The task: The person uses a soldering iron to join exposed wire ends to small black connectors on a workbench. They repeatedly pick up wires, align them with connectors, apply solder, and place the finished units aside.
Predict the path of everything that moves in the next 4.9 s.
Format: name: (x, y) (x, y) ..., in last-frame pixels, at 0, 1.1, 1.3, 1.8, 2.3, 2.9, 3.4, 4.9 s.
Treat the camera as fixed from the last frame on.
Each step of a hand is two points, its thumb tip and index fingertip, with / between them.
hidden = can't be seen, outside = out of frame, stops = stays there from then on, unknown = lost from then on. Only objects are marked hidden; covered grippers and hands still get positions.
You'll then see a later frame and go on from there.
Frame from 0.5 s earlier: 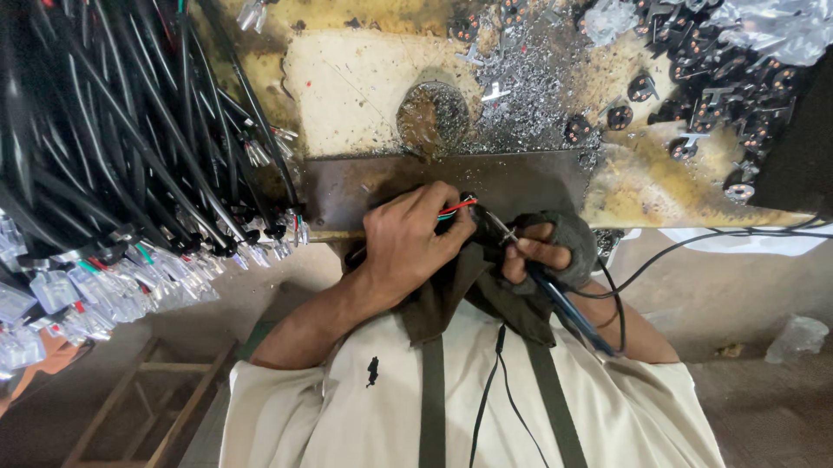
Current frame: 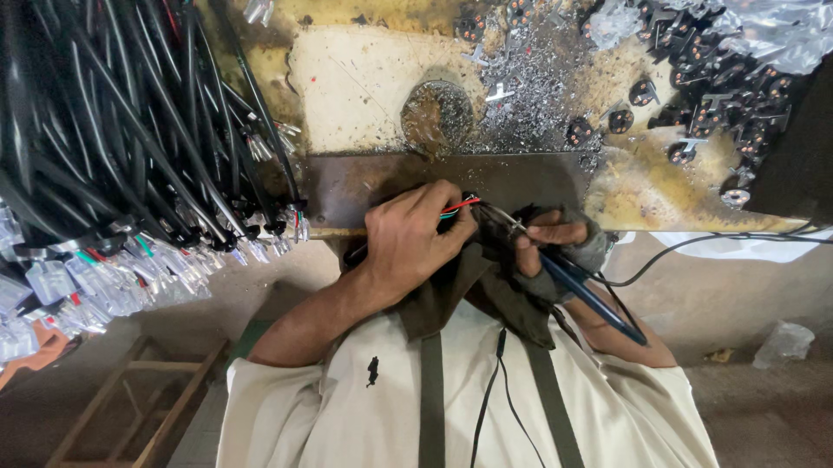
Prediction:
blue-handled soldering iron: (557, 272) (557, 270) (525, 264) (526, 245) (554, 244) (538, 237) (525, 229) (508, 244)
black cable with red and green wire ends: (453, 211) (458, 213) (462, 212) (464, 207) (466, 209) (468, 196) (448, 210) (447, 212)
left hand: (465, 207)/(453, 201) (471, 208)/(457, 204) (473, 207)/(458, 206) (475, 204)/(460, 205) (474, 214)/(460, 200) (461, 201)/(456, 191) (441, 200)/(438, 194) (447, 206)/(439, 202)
right hand: (522, 228)/(537, 229) (524, 237)/(546, 233) (504, 241)/(506, 238) (492, 240)/(520, 243) (502, 223)/(533, 205) (478, 202)/(479, 195) (466, 205)/(473, 199) (471, 215)/(481, 216)

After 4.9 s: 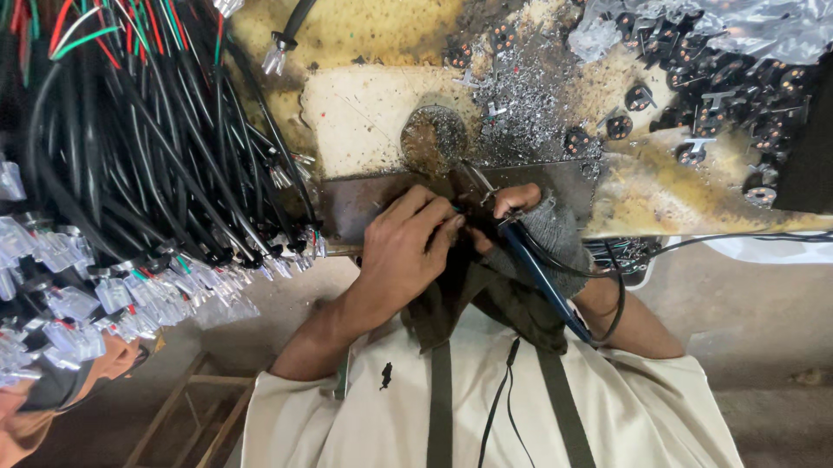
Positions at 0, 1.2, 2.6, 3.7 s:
blue-handled soldering iron: (525, 255) (545, 303) (547, 303) (538, 276)
right hand: (486, 228)/(496, 228) (517, 248)/(526, 249) (519, 263)/(525, 258) (507, 257)/(515, 243)

